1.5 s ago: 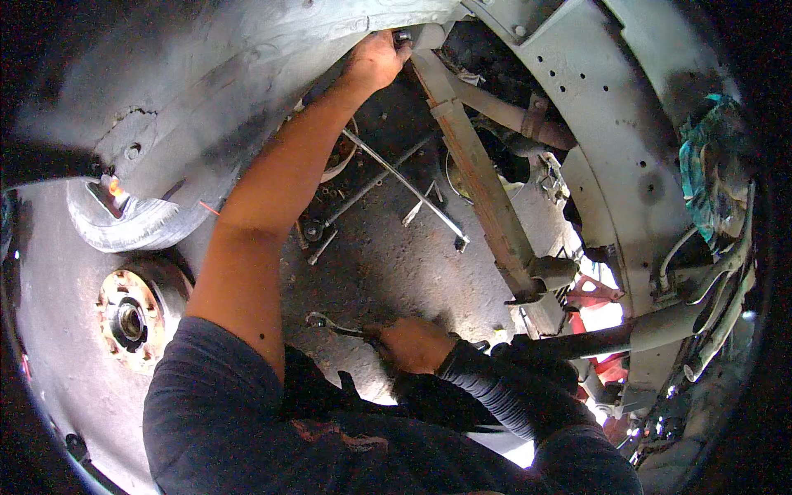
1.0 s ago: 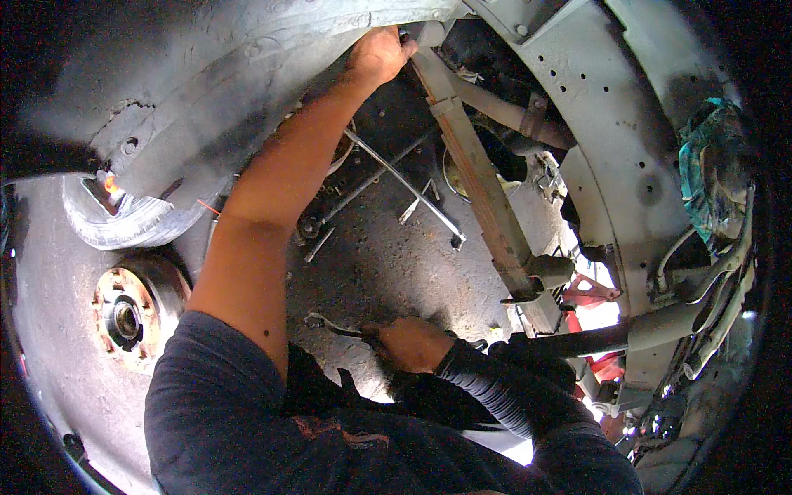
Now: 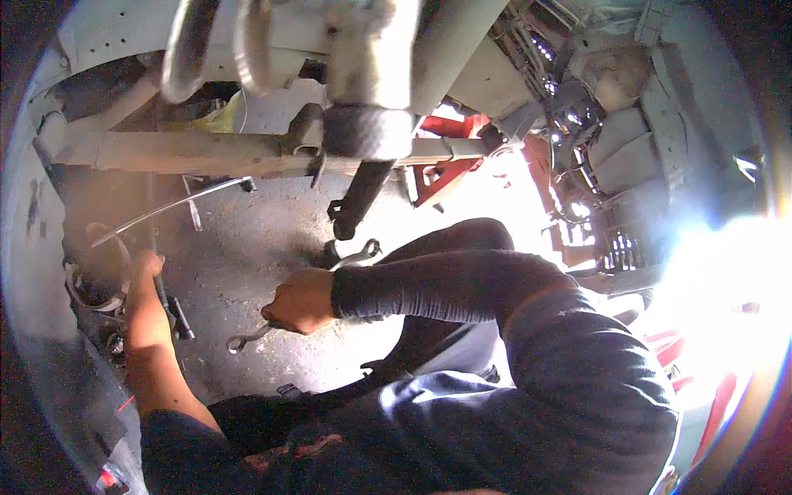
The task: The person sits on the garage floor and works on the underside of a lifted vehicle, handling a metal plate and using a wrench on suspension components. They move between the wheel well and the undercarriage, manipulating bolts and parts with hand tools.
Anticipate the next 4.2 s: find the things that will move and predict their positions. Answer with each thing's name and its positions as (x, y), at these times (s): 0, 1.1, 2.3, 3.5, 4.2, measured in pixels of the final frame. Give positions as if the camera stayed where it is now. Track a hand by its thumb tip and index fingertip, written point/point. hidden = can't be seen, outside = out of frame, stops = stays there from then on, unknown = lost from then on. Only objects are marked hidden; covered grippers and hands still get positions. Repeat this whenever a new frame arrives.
long metal box-end wrench: (303, 303) (425, 217) hidden (481, 176) (500, 173)
left hand: (162, 262)/(151, 259) (292, 290)/(278, 284) (316, 309)/(303, 294) (311, 309)/(297, 294) (312, 315)/(297, 301)
right hand: (279, 325)/(286, 317) (416, 202)/(413, 209) (488, 142)/(478, 130) (479, 160)/(489, 145) (511, 156)/(507, 154)

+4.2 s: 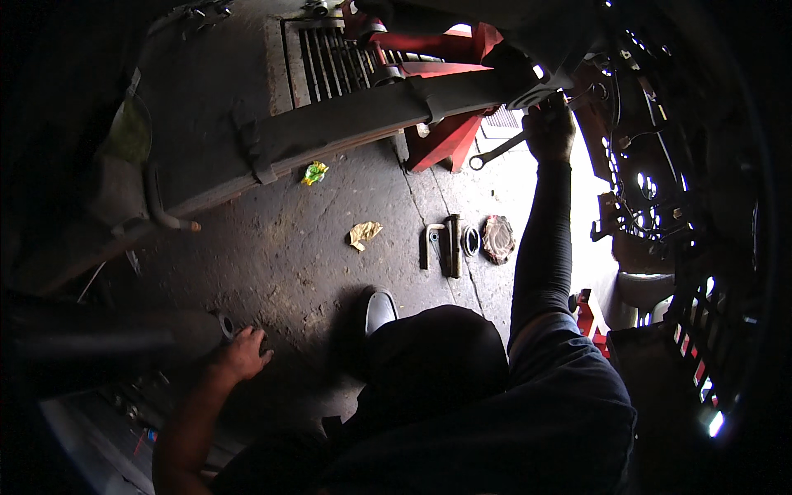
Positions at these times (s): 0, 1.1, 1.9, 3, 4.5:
long metal box-end wrench: (532, 130) (520, 128) (466, 134) hidden hidden
left hand: (272, 354)/(258, 333) (272, 355)/(258, 333) (272, 355)/(259, 337) (475, 62)/(464, 51) (466, 45)/(467, 34)
right hand: (549, 101)/(542, 98) (562, 97)/(548, 94) (508, 96)/(481, 83) (487, 66)/(469, 51) (397, 118)/(403, 101)

